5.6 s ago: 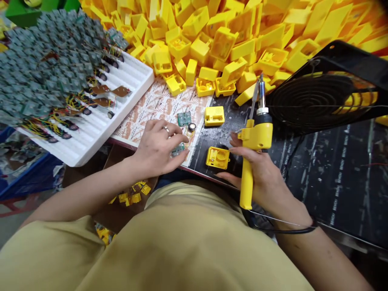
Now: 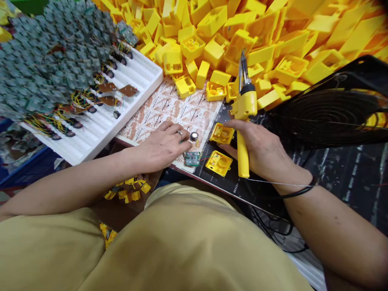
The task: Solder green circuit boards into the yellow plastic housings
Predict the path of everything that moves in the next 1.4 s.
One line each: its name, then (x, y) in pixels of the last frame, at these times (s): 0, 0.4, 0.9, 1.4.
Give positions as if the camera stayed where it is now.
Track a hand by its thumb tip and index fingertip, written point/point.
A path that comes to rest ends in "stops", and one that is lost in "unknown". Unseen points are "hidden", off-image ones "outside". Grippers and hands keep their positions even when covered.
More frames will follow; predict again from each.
yellow soldering gun: (244, 112) (246, 120) (265, 148) (293, 189)
yellow plastic housing: (222, 134) (220, 140) (220, 147) (220, 147)
left hand: (181, 148)/(185, 149) (191, 135)/(193, 136) (208, 139)/(207, 141) (210, 140)/(206, 143)

